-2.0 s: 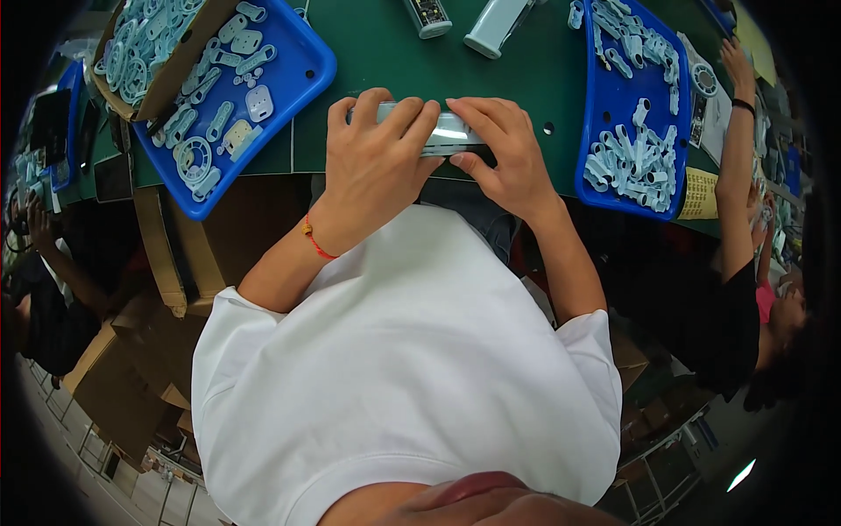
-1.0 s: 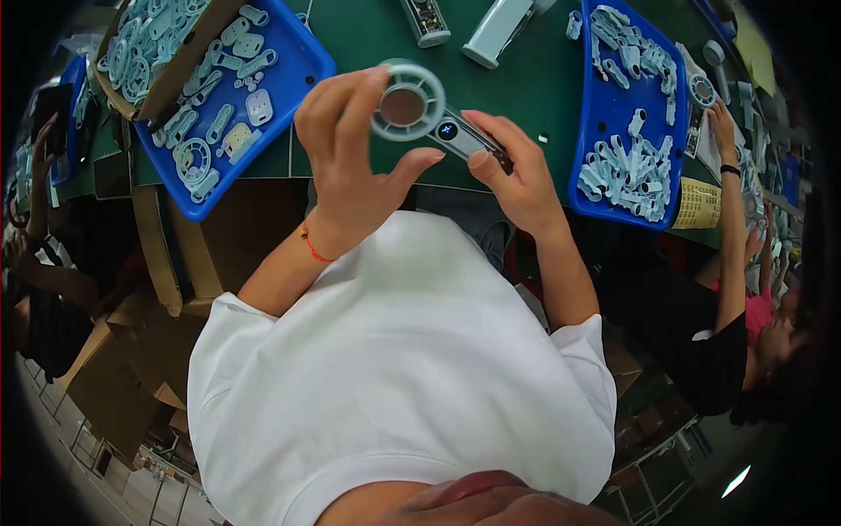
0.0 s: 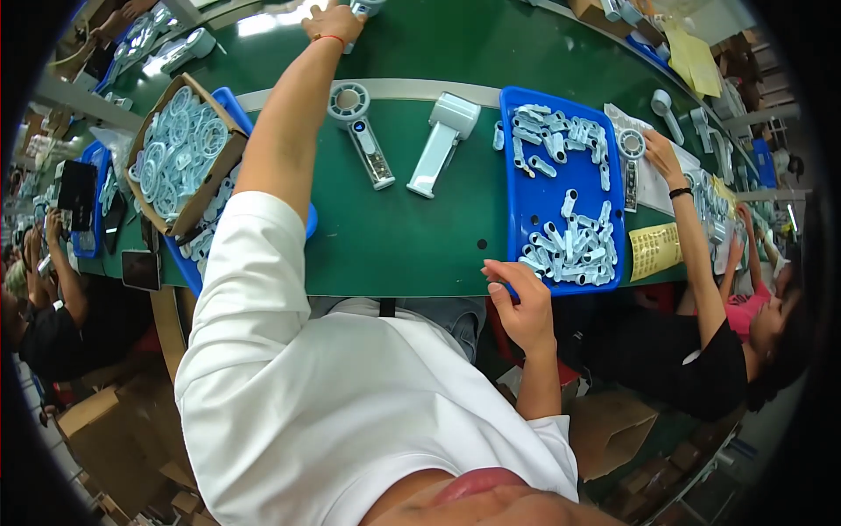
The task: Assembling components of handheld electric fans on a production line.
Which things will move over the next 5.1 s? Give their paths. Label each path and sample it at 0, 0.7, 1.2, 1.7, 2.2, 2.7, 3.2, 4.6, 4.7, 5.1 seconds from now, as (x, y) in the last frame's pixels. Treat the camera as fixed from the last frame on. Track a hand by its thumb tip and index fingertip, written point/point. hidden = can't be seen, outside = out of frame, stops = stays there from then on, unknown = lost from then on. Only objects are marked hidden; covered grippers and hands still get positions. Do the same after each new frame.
light blue handheld fan: (357, 16) (364, 46) hidden hidden hidden hidden hidden hidden hidden hidden
light blue handheld fan: (443, 141) (433, 148) (390, 213) (412, 215) (415, 217) (419, 220) (417, 225) (412, 245) stops
small light blue switch cover: hidden (558, 167) (457, 245) (422, 249) (421, 247) (417, 251) (413, 253) hidden hidden hidden
left hand: (368, 13)/(347, 7) (440, 171)/(416, 125) (402, 254)/(396, 211) (428, 278)/(387, 206) (425, 271)/(392, 207) (417, 266)/(394, 213) (416, 273)/(406, 226) (404, 267)/(408, 236) (401, 268)/(408, 238) (400, 257)/(405, 233)
right hand: (492, 281)/(490, 261) (556, 175)/(544, 152) (451, 252)/(451, 230) (419, 252)/(428, 233) (423, 246)/(430, 236) (421, 243)/(430, 239) (413, 249)/(409, 219) (419, 266)/(423, 233) stops

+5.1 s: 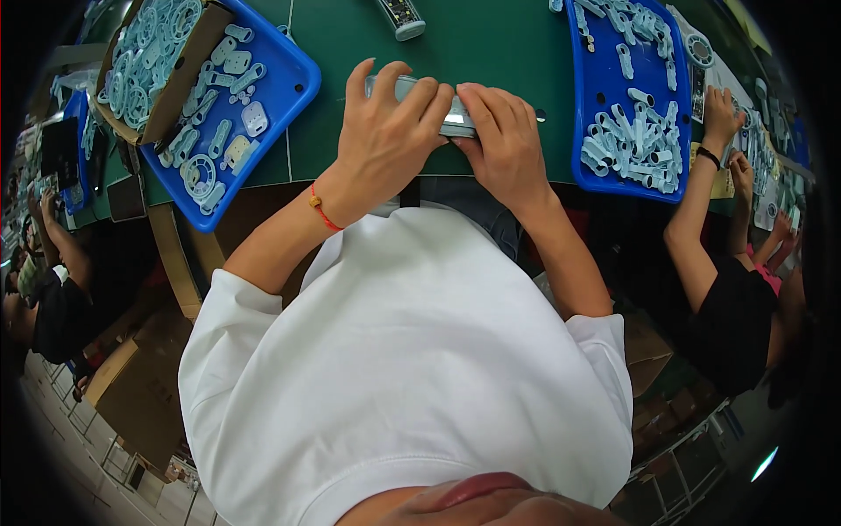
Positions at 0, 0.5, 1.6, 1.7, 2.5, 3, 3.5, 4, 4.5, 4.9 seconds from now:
light blue handheld fan: (447, 110) (448, 109) (472, 79) (472, 80) (538, 138) (488, 175) (519, 172) (520, 163) (504, 137) (402, 113)
left hand: (435, 126)/(443, 92) (439, 129)/(439, 83) (475, 140)/(453, 68) (476, 138)/(454, 69) (469, 72)/(471, 20) outside outside outside outside (467, 207)/(506, 182)
right hand: (459, 136)/(460, 92) (461, 136)/(469, 89) (477, 107)/(457, 67) (484, 102)/(456, 67) (470, 134)/(489, 113) (454, 158)/(467, 130) (466, 155)/(490, 121) (465, 149)/(484, 119) (462, 134)/(465, 112) (437, 128)/(433, 89)

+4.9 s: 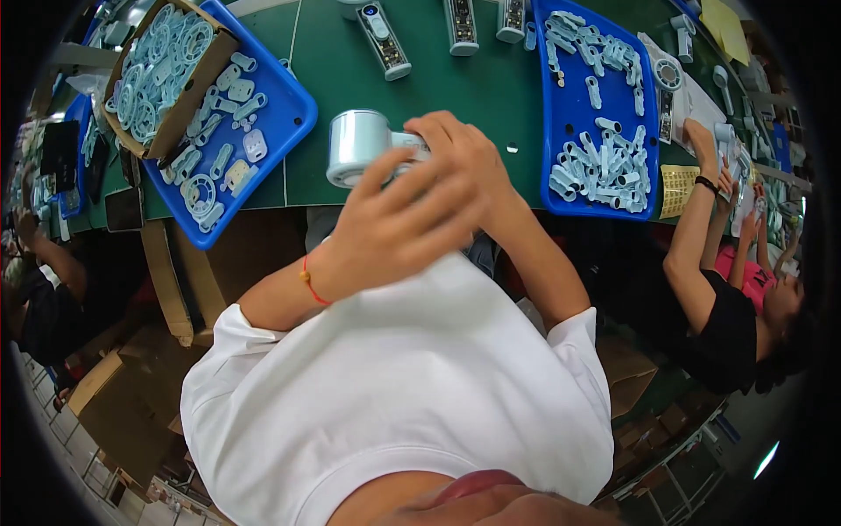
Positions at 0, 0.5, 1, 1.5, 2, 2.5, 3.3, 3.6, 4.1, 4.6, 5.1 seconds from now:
light blue handheld fan: (388, 147) (413, 150) (413, 168) (417, 168) (419, 168) (418, 167) (422, 131) (421, 114) (419, 164) (420, 161) (414, 158)
small light blue switch cover: hidden hidden hidden hidden hidden hidden (421, 162) (409, 142) (411, 154) (413, 165) (415, 175)
left hand: (444, 231)/(477, 206) (403, 176)/(415, 139) (410, 190)/(416, 151) (405, 190)/(417, 147) (395, 168)/(409, 150) (408, 179)/(413, 149) (410, 172)/(418, 155) (434, 168)/(416, 116) (415, 194)/(419, 146) (414, 187)/(410, 146) (412, 184)/(407, 141)
right hand: (419, 161)/(416, 126) (434, 179)/(433, 137) (430, 190)/(430, 151) (427, 184)/(431, 149) (424, 186)/(428, 148) (431, 186)/(425, 144) (427, 190)/(456, 129) (434, 189)/(444, 138) (432, 181)/(418, 136) (434, 178)/(420, 139) (436, 173)/(416, 134)

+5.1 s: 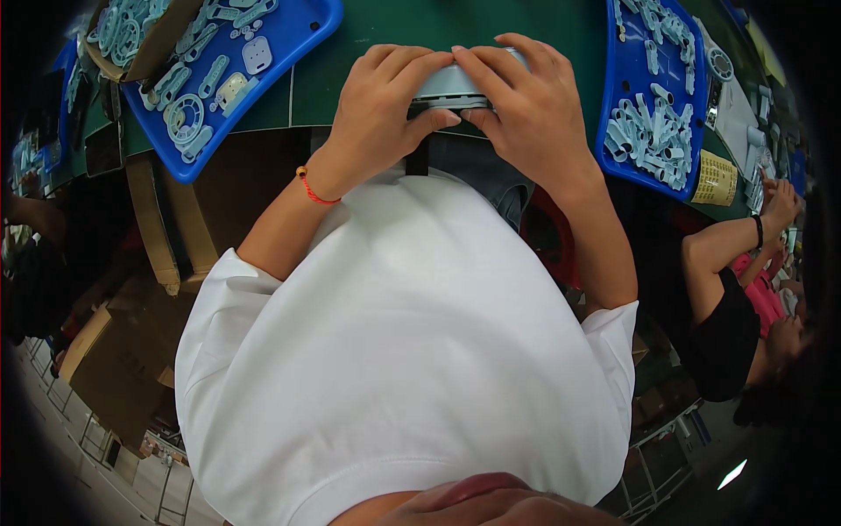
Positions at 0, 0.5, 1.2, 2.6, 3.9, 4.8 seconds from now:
light blue handheld fan: (455, 82) (454, 92) (470, 67) (564, 8) outside outside
left hand: (447, 113)/(450, 60) (455, 101)/(447, 52) (450, 110)/(450, 56) (484, 104)/(472, 29) (512, 59)/(491, 40) (497, 44)/(472, 50)
right hand: (478, 103)/(463, 53) (484, 82)/(465, 48) (482, 102)/(462, 57) (468, 76)/(498, 95) (530, 66)/(557, 25) (509, 60)/(499, 38)

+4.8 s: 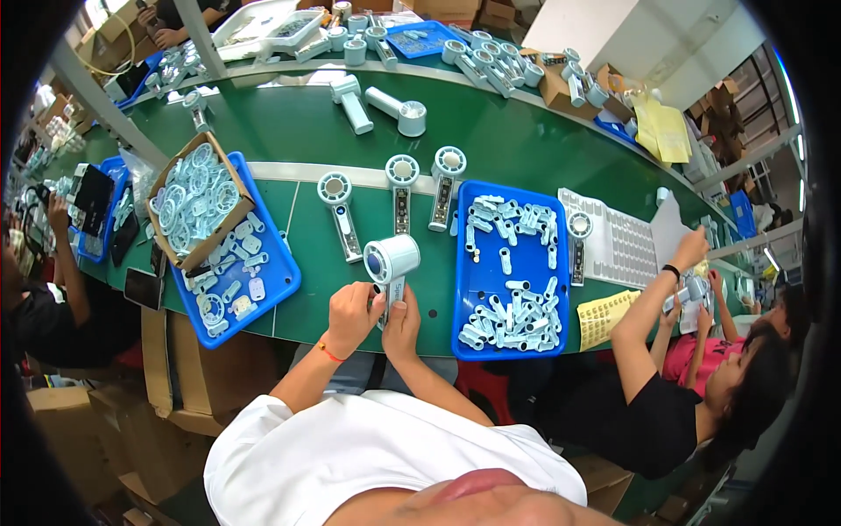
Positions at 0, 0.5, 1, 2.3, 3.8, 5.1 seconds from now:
light blue handheld fan: (392, 272) (408, 279) (399, 297) (399, 285) stops
light blue handheld fan: (397, 110) (397, 110) (397, 110) (390, 150) (357, 230) (357, 230)
light blue handheld fan: (197, 109) (197, 109) (197, 109) (197, 109) (285, 214) (339, 296)
small light blue switch cover: hidden (388, 299) (498, 198) hidden hidden hidden
small light blue switch cover: hidden hidden hidden hidden (514, 255) (360, 320)
left hand: (383, 295)/(370, 300) (399, 293)/(379, 301) (497, 227)/(467, 214) (386, 169)/(380, 151) (281, 230)/(304, 176) (366, 345)/(340, 289)
right hand: (395, 301)/(396, 282) (402, 300)/(397, 289) (391, 307)/(411, 286) (395, 312)/(411, 296) (509, 257)/(518, 244) (359, 324)/(367, 303)

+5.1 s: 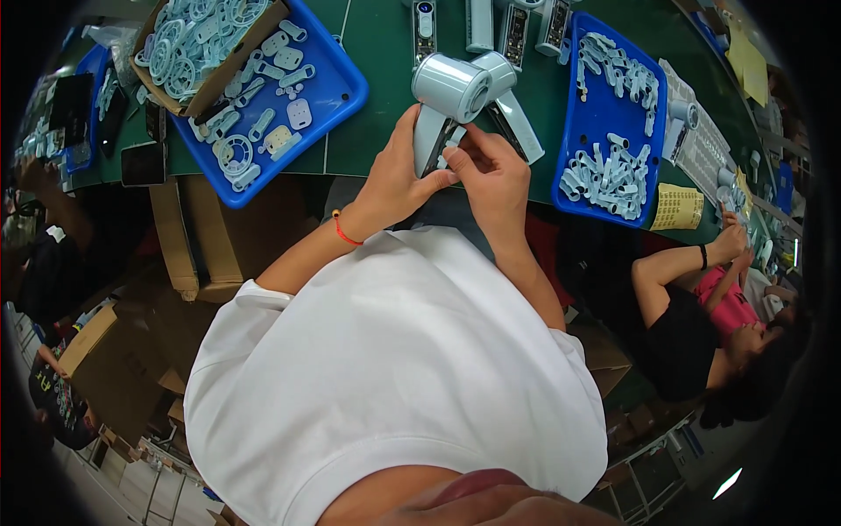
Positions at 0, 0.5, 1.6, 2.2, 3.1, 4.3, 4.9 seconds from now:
light blue handheld fan: (440, 112) (451, 109) (488, 187) (421, 151) (418, 149) outside outside
left hand: (455, 179)/(422, 104) (453, 169)/(423, 103) (419, 179)/(413, 129) (417, 172)/(424, 129) (402, 167)/(420, 128) outside (452, 50)/(445, 10)
right hand: (451, 151)/(460, 125) (457, 142)/(466, 130) (431, 160)/(448, 134) (433, 168)/(434, 125) (421, 169)/(430, 130) (581, 87)/(583, 70) (495, 153)/(501, 123)

